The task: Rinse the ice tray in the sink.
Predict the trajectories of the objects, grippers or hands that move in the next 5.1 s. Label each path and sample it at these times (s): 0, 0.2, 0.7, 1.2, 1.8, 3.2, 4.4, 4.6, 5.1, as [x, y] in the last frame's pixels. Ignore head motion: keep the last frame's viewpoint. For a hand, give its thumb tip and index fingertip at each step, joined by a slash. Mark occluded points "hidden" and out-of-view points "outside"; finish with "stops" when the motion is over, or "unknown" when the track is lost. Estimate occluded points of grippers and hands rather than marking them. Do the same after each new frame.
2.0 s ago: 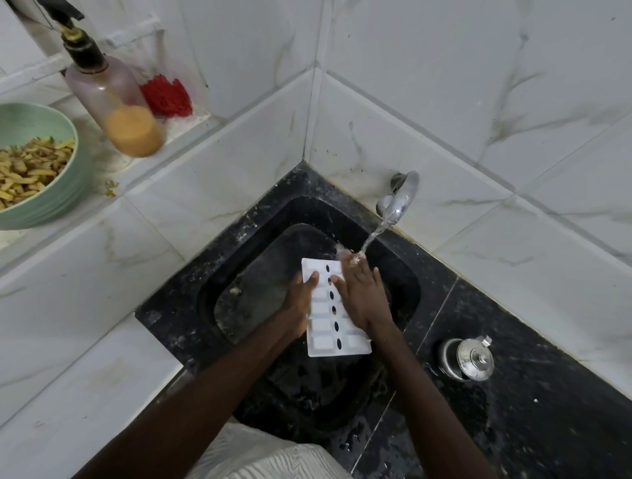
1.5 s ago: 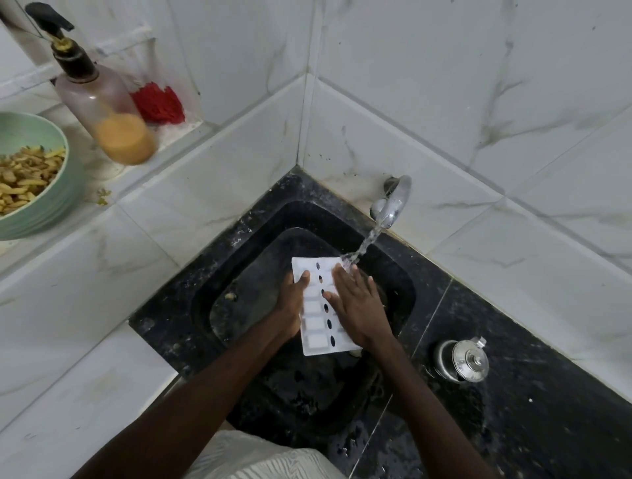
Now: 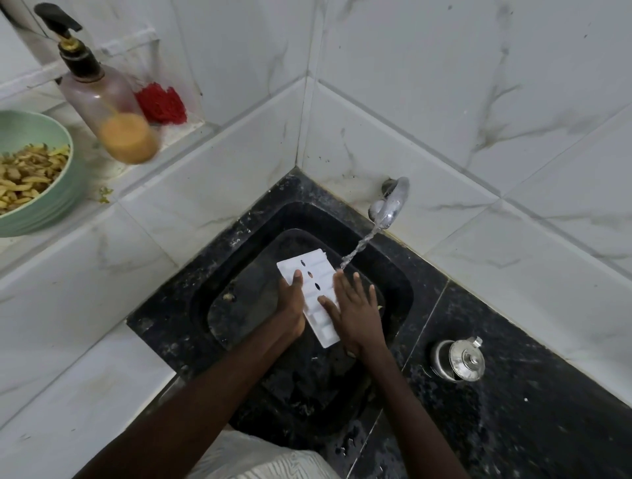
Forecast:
white plastic ice tray: [321, 294] [314, 291] [311, 287] [316, 283] [314, 284] [305, 276] [307, 345] [324, 326] [331, 318]
left hand: [298, 265]/[293, 273] [292, 268]/[293, 272] [288, 269]/[284, 269] [301, 270]/[290, 266] [298, 272]/[290, 266] [288, 263]/[279, 261] [310, 310]/[318, 313] [317, 317]/[319, 301] [322, 306]/[321, 292]
right hand: [325, 297]/[338, 273] [312, 310]/[322, 282] [323, 306]/[332, 279] [329, 296]/[340, 273] [322, 305]/[330, 277] [330, 305]/[337, 279] [329, 307]/[325, 293] [331, 290]/[342, 274] [325, 294]/[333, 273]

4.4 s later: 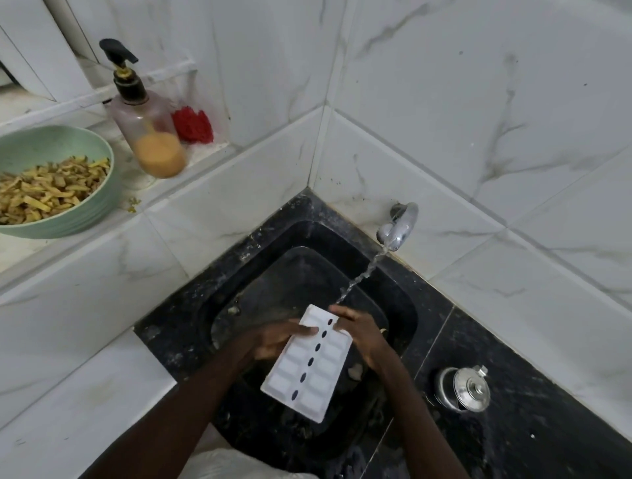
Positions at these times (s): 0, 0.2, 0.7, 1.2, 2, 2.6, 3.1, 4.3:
white plastic ice tray: [310, 363] [328, 345] [336, 337] [330, 325] [331, 331] [334, 322] [328, 315] [319, 301]
left hand: [316, 327]/[323, 331] [321, 334]/[324, 319] [327, 325]/[327, 310] [318, 316]/[317, 304] [320, 317]/[319, 307] [323, 310]/[321, 300] [315, 305]/[312, 296] [304, 296]/[300, 288]
right hand: [334, 326]/[331, 311] [337, 309]/[348, 293] [330, 312]/[339, 292] [337, 321]/[345, 302] [333, 316]/[340, 297] [338, 311]/[344, 293] [331, 319]/[337, 297] [333, 324]/[339, 299]

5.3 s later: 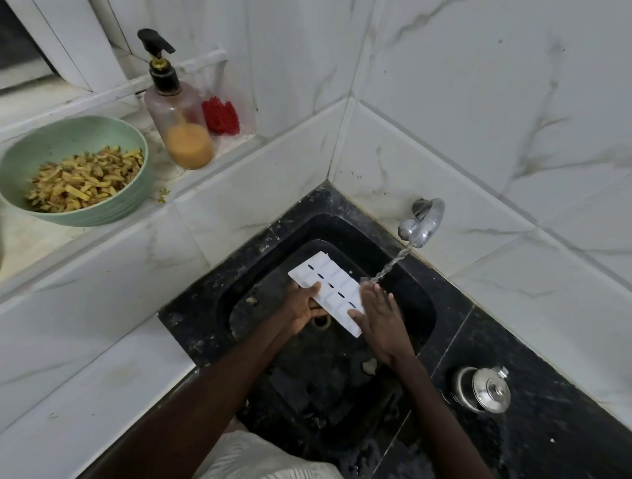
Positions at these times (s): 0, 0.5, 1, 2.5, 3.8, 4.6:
white plastic ice tray: [336, 290] [329, 291] [321, 311] [338, 318] [310, 311] [294, 306]
left hand: [322, 287]/[316, 278] [313, 288]/[309, 279] [304, 286]/[318, 305] [319, 322]/[319, 306] [289, 312]/[295, 310] [292, 317]/[288, 312]
right hand: [353, 310]/[365, 283] [365, 302]/[367, 304] [342, 315]/[346, 296] [365, 345]/[366, 334] [400, 216]/[404, 237] [407, 235]/[401, 228]

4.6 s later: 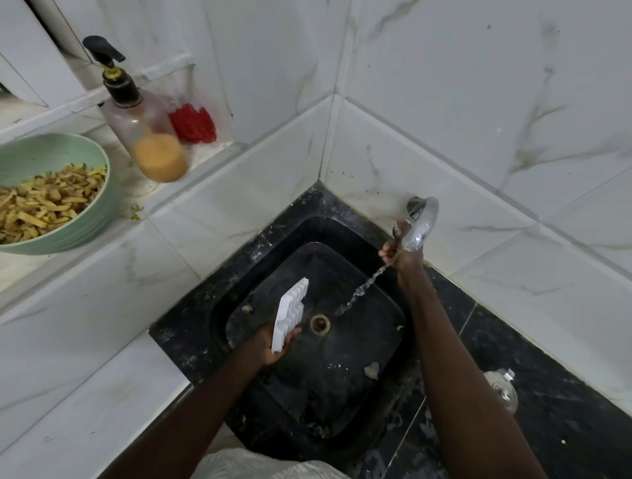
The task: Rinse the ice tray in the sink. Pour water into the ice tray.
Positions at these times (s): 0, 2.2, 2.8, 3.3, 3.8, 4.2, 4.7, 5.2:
white plastic ice tray: [289, 314] [310, 412] [383, 422] [442, 467] stops
small steel lidded pot: [497, 392] [497, 392] [497, 392] [497, 392] [497, 392] [487, 395] [508, 426] [530, 473]
left hand: [287, 326]/[284, 320] [314, 452]/[321, 464] [330, 398]/[329, 389] [383, 443]/[385, 436] outside/[386, 462] outside/[385, 471] outside/[382, 471] outside/[380, 467]
right hand: [403, 236]/[396, 228] [291, 467]/[311, 425] outside/[438, 476] outside [524, 462]/[515, 461] [500, 382]/[499, 388] [536, 423]/[536, 426] [556, 470]/[552, 478]

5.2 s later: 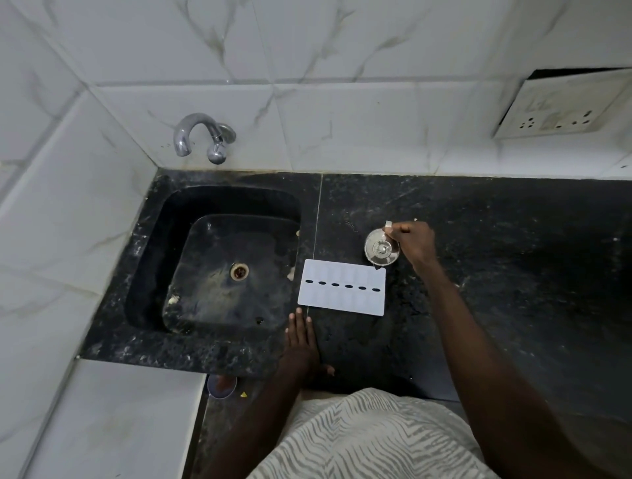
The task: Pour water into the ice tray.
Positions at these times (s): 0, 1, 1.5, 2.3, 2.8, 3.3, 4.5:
small steel lidded pot: [382, 246] [383, 244] [384, 245] [384, 244] [380, 242] [367, 241] [359, 241]
right hand: [387, 231]/[392, 238] [389, 237]/[390, 234] [388, 239]/[389, 234] [389, 238]/[390, 233] [385, 232]/[387, 230] [372, 234]/[373, 228] [365, 232]/[367, 228]

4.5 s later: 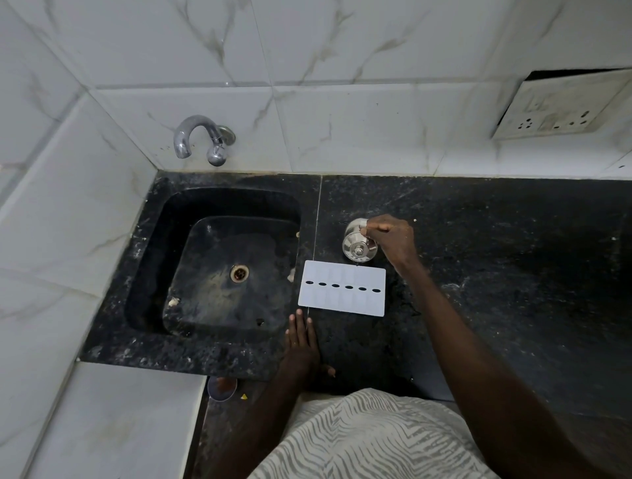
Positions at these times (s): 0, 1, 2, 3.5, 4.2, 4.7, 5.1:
small steel lidded pot: [359, 242] [354, 241] [338, 236] [329, 239] [322, 236] [321, 233] [312, 232]
right hand: [365, 233]/[366, 229] [359, 232]/[358, 227] [345, 230]/[344, 225] [334, 231]/[334, 227] [327, 232]/[326, 225] [326, 228]/[326, 221] [314, 223]/[315, 220]

